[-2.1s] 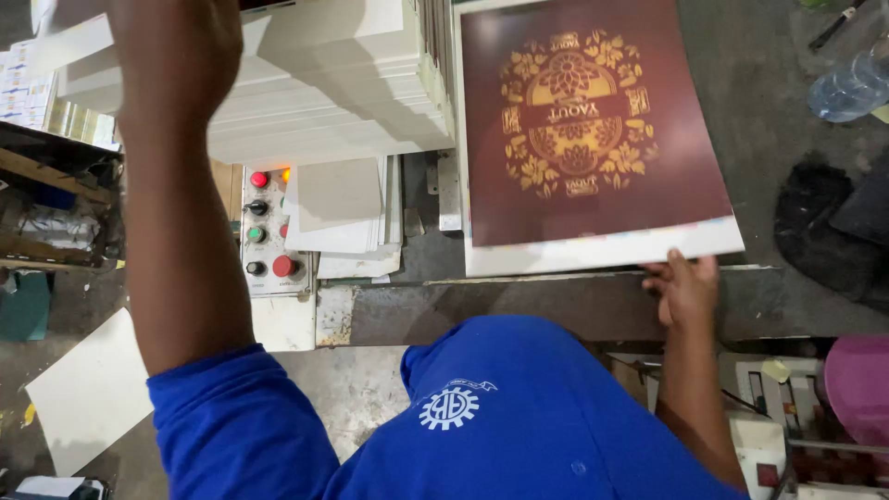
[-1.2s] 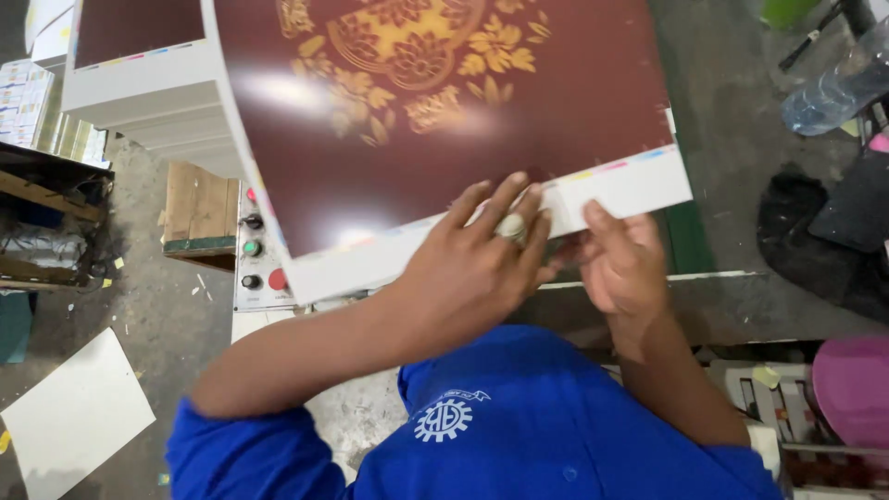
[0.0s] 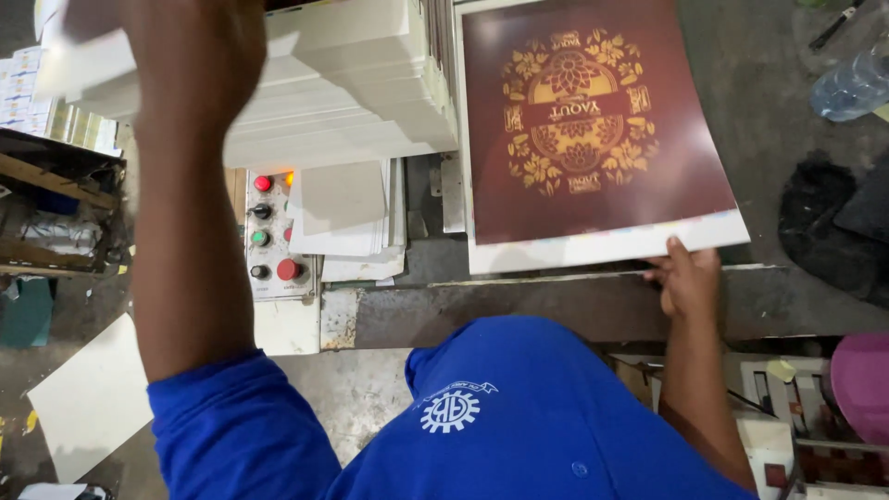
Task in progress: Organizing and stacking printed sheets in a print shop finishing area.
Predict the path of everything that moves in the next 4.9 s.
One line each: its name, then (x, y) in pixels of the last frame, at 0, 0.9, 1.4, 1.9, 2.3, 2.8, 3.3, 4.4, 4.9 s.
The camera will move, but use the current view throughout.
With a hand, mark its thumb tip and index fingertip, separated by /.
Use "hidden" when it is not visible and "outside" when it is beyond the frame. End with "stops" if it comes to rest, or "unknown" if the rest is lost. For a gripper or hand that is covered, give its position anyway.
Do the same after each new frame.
maroon and gold printed sheet: (186, 30) (430, 59) (602, 117) (594, 146) (578, 100) (574, 44) hidden hidden hidden
maroon and gold printed sheet: hidden (134, 23) (134, 23) (182, 36) (236, 51) (280, 42) (451, 156) (581, 132) (566, 49)
right hand: (672, 238)/(678, 227) (630, 206)/(618, 190) (716, 283)/(718, 271) (690, 281)/(695, 267) (675, 213)/(675, 201) (636, 184)/(644, 164) (655, 209)/(653, 188) (675, 261)/(681, 248) (654, 157)/(649, 155)

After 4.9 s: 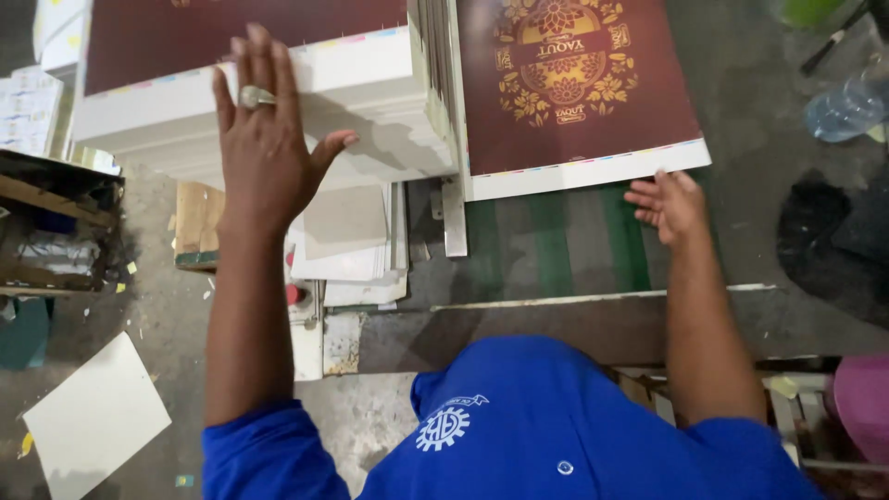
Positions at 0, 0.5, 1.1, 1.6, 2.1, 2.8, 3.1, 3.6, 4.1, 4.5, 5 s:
maroon and gold printed sheet: (572, 69) (567, 1) (567, 1) hidden hidden hidden hidden hidden hidden hidden hidden
maroon and gold printed sheet: (236, 28) outside (439, 40) (620, 102) (578, 47) (671, 19) hidden hidden hidden hidden hidden
maroon and gold printed sheet: hidden hidden outside outside outside (460, 12) (575, 80) (593, 118) (577, 54) (577, 54) hidden
maroon and gold printed sheet: hidden hidden hidden hidden (355, 12) (355, 12) (355, 12) (159, 53) (210, 60) (431, 84) (582, 134)
left hand: (351, 133)/(272, 49) (255, 65)/(254, 54) (519, 186)/(506, 132) (344, 102)/(301, 47) (261, 44)/(259, 44) (543, 185)/(533, 128) (370, 98)/(337, 49) (332, 93)/(308, 51) (314, 78)/(309, 72) (551, 232)/(549, 168) (358, 107)/(308, 34)
right hand: (659, 172)/(653, 170) (629, 221)/(623, 206) (586, 151)/(580, 123) (702, 252)/(711, 236) (641, 151)/(643, 139) (602, 147)/(593, 123) (688, 233)/(689, 222) (674, 239)/(676, 226) (637, 191)/(645, 176) (601, 182)/(587, 154) (708, 271)/(710, 255)

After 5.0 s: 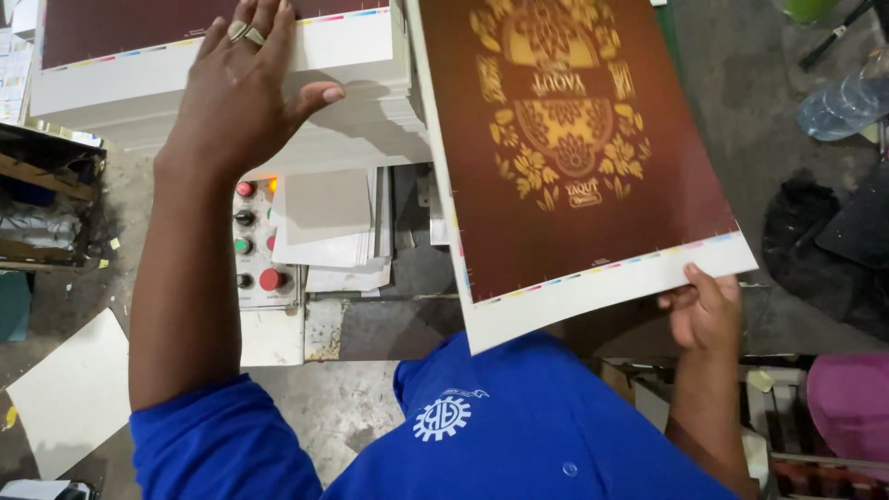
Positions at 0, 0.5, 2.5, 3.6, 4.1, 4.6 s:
maroon and gold printed sheet: (160, 28) hidden (581, 106) hidden hidden hidden
maroon and gold printed sheet: hidden hidden (65, 52) (578, 137) (593, 153) (572, 85)
maroon and gold printed sheet: hidden hidden hidden (120, 43) (151, 49) (188, 57)
right hand: (691, 267)/(694, 251) (671, 233)/(679, 220) (659, 214)/(662, 204) (704, 256)/(707, 241) (676, 263)/(678, 255) (648, 214)/(652, 201)

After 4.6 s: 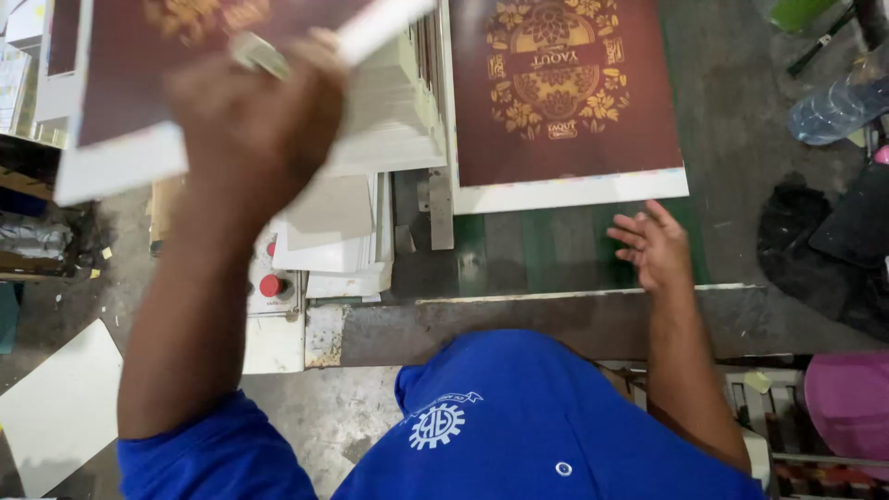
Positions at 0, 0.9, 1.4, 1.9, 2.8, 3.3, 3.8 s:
maroon and gold printed sheet: (187, 56) (558, 125) (585, 158) (565, 83) hidden hidden hidden
maroon and gold printed sheet: (60, 42) (60, 42) hidden hidden (554, 130) (595, 164) (573, 99)
maroon and gold printed sheet: hidden hidden hidden hidden (120, 46) (110, 54) (93, 67)
right hand: (641, 211)/(645, 199) (701, 251)/(705, 237) (689, 277)/(690, 262) (659, 206)/(661, 195) (694, 243)/(695, 226) (702, 285)/(706, 275) (661, 195)/(657, 188)

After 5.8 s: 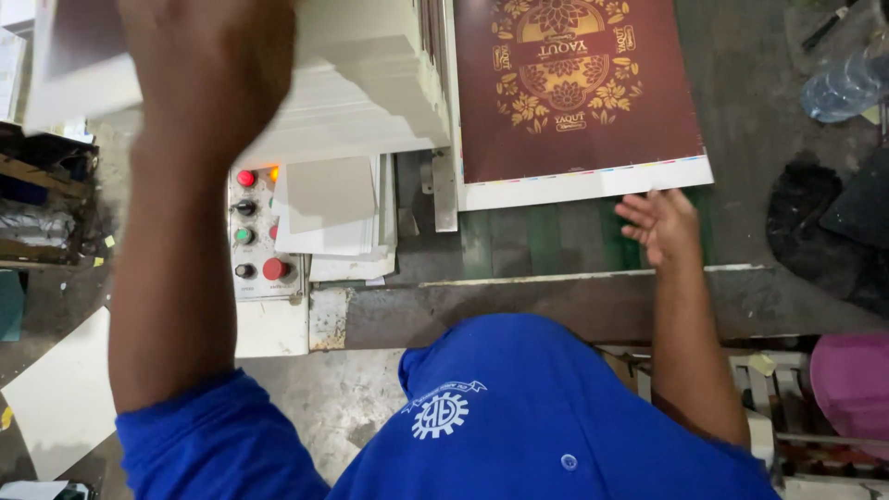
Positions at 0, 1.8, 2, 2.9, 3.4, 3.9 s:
maroon and gold printed sheet: hidden (575, 95) (566, 66) hidden hidden hidden
maroon and gold printed sheet: hidden hidden (204, 53) (563, 125) (591, 134) (571, 69)
maroon and gold printed sheet: hidden hidden (83, 27) (83, 27) (141, 45) (193, 62)
right hand: (651, 189)/(650, 182) (680, 197)/(676, 189) (655, 195)/(659, 178) (707, 255)/(713, 239) (701, 259)/(706, 247) (666, 181)/(670, 170)

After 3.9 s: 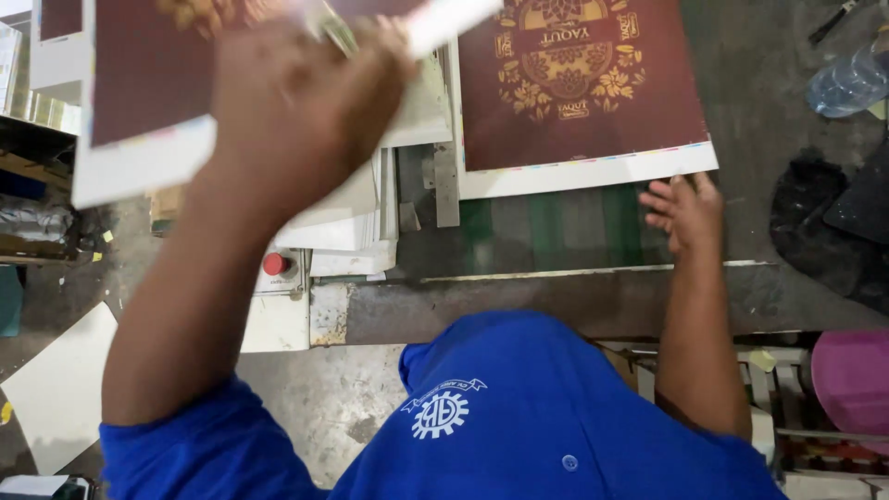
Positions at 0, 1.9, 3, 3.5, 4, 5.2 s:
maroon and gold printed sheet: (195, 56) (576, 60) hidden hidden hidden hidden
maroon and gold printed sheet: (58, 25) (140, 61) (625, 119) (591, 87) (565, 26) (565, 26)
maroon and gold printed sheet: hidden (67, 26) (67, 26) (97, 28) (122, 31) (607, 137)
left hand: (388, 56)/(379, 50) (332, 21)/(315, 51) unknown
right hand: (673, 177)/(678, 166) (674, 199)/(683, 188) (733, 270)/(736, 256) (685, 208)/(685, 196) (660, 157)/(679, 140) (701, 276)/(709, 264)

